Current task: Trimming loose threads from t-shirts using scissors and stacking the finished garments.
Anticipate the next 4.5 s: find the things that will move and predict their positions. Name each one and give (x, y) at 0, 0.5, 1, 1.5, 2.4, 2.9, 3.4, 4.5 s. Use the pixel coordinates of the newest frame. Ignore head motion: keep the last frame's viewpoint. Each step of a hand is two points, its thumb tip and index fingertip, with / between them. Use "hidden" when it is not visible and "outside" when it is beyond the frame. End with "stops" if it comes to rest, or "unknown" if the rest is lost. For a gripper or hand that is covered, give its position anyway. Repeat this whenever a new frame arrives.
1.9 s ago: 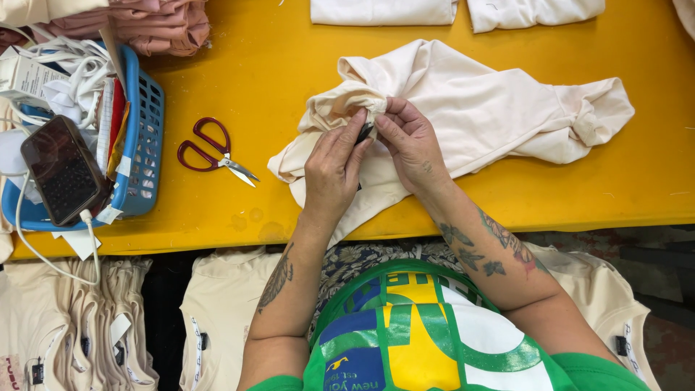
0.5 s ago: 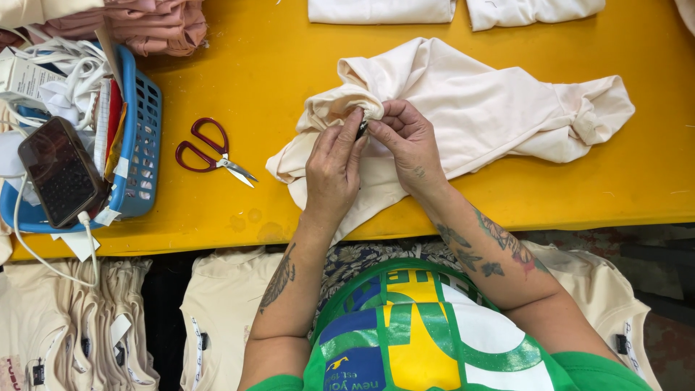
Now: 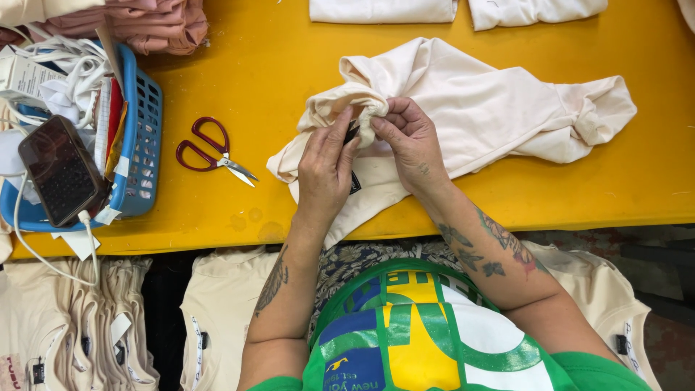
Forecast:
cream t-shirt: (445, 117) (446, 118) (448, 117) (447, 118) (449, 118) (444, 123) (396, 104) (436, 166)
black thread snips: (352, 133) (356, 128) (345, 142) (334, 155) (327, 168) (291, 123) (122, 41) hidden
left hand: (356, 138)/(350, 104) (358, 135)/(357, 103) (356, 133)/(359, 136) (351, 131)/(352, 124) (356, 146)/(346, 138) (311, 115)/(313, 105) (169, 34)/(102, 1) (350, 100)/(349, 103)
right hand: (371, 120)/(379, 108) (371, 122)/(378, 110) (383, 113)/(386, 106) (389, 109)/(389, 106) (389, 109)/(388, 105) (367, 168)/(362, 166) (624, 39)/(613, 38) (542, 123)/(535, 109)

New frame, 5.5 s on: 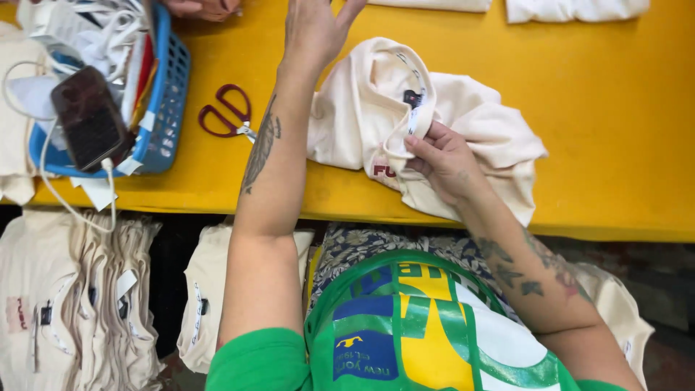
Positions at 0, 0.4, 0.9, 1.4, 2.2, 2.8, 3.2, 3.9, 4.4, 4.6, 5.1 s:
cream t-shirt: (426, 122) (386, 97) (396, 91) (403, 83) stops
black thread snips: hidden (261, 55) (261, 55) (261, 55) (261, 55) (261, 55) (261, 55) (261, 55) (261, 55) (260, 56) (323, 62)
red-handled scissors: (233, 118) (236, 122) (246, 139) stops
left hand: (347, 5)/outside (216, 113)/(231, 100) (236, 138)/(233, 124) (373, 96)/(377, 93) (359, 96)/(364, 94) (372, 98)/(374, 97) (370, 106)/(371, 106) (376, 95)/(379, 92) (302, 58)/(300, 46) (255, 70)/(247, 53) (334, 79)/(337, 54)
right hand: (409, 140)/(404, 126) (395, 80)/(394, 67) (395, 82)/(392, 75) (382, 92)/(379, 84) (381, 95)/(376, 88) (382, 92)/(377, 86) (386, 88)/(381, 83) (387, 90)/(383, 85) (388, 96)/(382, 85) (389, 96)/(381, 84) (399, 90)/(392, 78)

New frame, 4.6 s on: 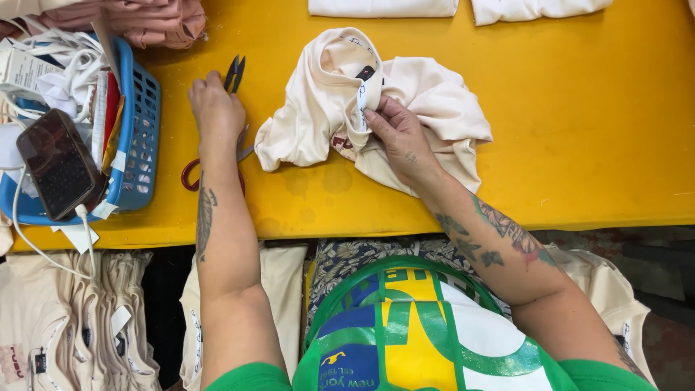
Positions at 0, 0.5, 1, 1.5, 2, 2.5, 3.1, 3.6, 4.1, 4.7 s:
black thread snips: (233, 78) (296, 85) (364, 110) (363, 112) (359, 120) stops
left hand: (230, 93)/(219, 76) (309, 102)/(309, 75) (358, 123)/(359, 94) (357, 123)/(358, 99) (356, 132)/(355, 109) (355, 133)/(356, 110) (357, 135)/(358, 111) (358, 131)/(358, 109) (356, 131)/(356, 105) (355, 131)/(358, 103)
right hand: (366, 113)/(357, 101) (376, 107)/(368, 94) (378, 107)/(370, 95) (377, 107)/(370, 97) (378, 107)/(369, 99) (378, 107)/(370, 99) (378, 108)/(368, 99) stops

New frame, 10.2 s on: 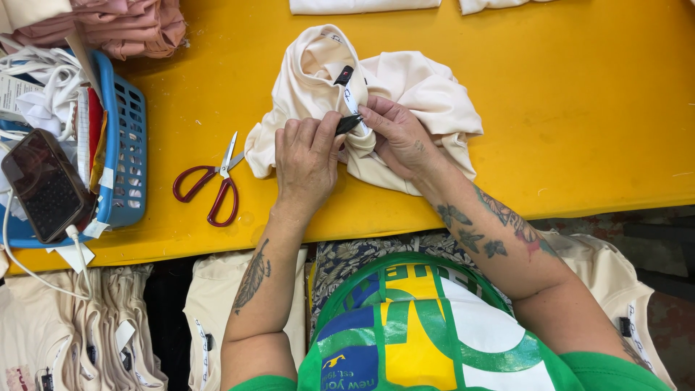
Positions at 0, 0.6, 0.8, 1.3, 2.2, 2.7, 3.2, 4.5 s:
black thread snips: (345, 125) (346, 123) (347, 125) (342, 124) (333, 136) (326, 147) (342, 148) (326, 150)
left hand: (342, 136)/(341, 112) (343, 136)/(341, 107) (345, 136)/(343, 109) (338, 137)/(340, 110) (355, 141)/(341, 111) (346, 134)/(348, 131) (351, 130)/(352, 122) (346, 139)/(346, 137)

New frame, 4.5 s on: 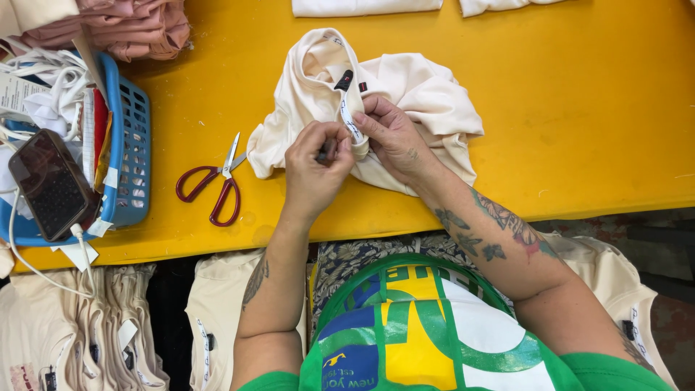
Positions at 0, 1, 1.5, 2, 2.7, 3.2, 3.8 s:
cream t-shirt: (367, 102) (366, 109) (365, 109) (365, 108) (404, 129) (392, 132) (377, 130)
black thread snips: (327, 152) (346, 130) (351, 132) (351, 131) (270, 81) (258, 96) (239, 93)
left hand: (346, 141)/(347, 139) (344, 142)/(345, 116) (350, 144)/(347, 114) (349, 143)/(347, 116) (309, 106)/(304, 86) (279, 95)/(282, 99) (263, 93)/(265, 88)
right hand: (354, 112)/(355, 112) (363, 111)/(358, 112) (363, 109)/(357, 109) (363, 109)/(357, 110) (511, 76)/(512, 67) (497, 52)/(494, 59) (435, 154)/(433, 116)

